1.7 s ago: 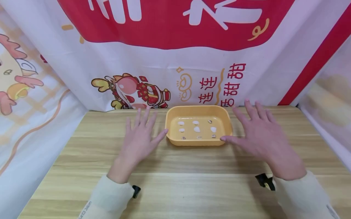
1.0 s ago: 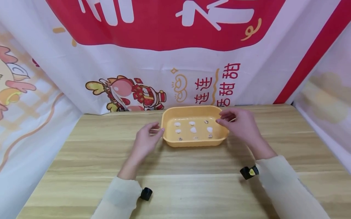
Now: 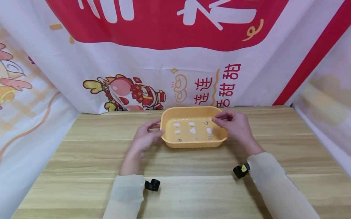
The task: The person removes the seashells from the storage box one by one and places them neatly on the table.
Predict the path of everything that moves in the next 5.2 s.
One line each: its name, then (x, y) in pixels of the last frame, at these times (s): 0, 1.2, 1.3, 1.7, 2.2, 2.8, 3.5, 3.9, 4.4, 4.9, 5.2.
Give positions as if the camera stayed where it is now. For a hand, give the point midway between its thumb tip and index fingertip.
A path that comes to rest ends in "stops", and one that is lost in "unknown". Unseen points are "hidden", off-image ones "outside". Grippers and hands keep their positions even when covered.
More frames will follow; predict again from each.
right hand: (212, 118) (204, 121) (204, 122) (206, 121) (201, 122) (201, 123) stops

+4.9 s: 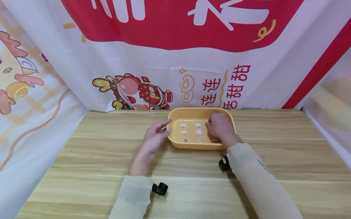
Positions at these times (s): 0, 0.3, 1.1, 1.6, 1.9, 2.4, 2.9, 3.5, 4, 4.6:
small cowrie shell with dark slit: hidden hidden hidden hidden hidden (208, 115) (200, 136) (194, 151) (195, 148) (190, 157)
right hand: (205, 124) (205, 124) (205, 122) (206, 118) (206, 114) (206, 115) (198, 137) (192, 151) (192, 149) (187, 157)

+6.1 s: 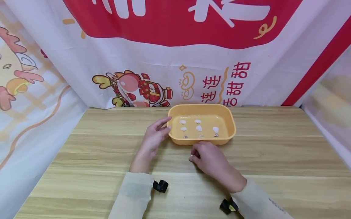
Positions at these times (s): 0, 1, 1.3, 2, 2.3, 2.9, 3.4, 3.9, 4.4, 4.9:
right hand: (188, 157) (189, 157) (188, 156) (188, 152) (193, 147) (198, 136) (198, 122) (196, 119) (192, 121) (194, 122)

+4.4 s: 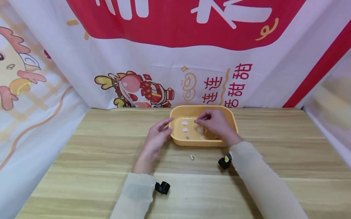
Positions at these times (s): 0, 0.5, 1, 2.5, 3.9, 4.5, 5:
larger white oval seashell: (199, 123) (199, 123) (199, 123) (198, 122) (199, 119) (203, 135) (206, 144)
right hand: (194, 121) (195, 122) (195, 122) (197, 122) (200, 119) (203, 135) (206, 144)

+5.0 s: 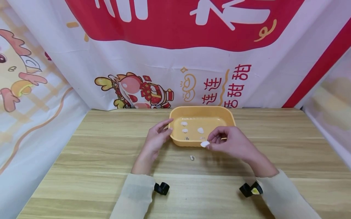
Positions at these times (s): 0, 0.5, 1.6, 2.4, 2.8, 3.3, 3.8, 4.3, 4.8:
larger white oval seashell: (205, 144) (207, 154) (208, 159) stops
right hand: (206, 144) (207, 155) (206, 160) (208, 159) (209, 159) (210, 158) (212, 160) (212, 158) (204, 140)

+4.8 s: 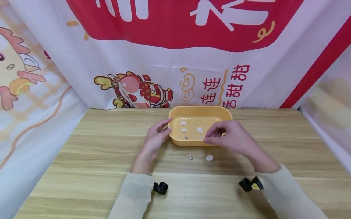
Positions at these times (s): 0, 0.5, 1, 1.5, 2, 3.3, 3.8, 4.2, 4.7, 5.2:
white oval seashell: (183, 123) (183, 123) (183, 123) (183, 123) (183, 123) (183, 123) (182, 124) (182, 123) (180, 121) (181, 112)
right hand: (203, 139) (192, 124) (187, 126) (183, 123) (181, 121) (181, 124) (181, 124) (180, 124) (178, 122) (179, 113)

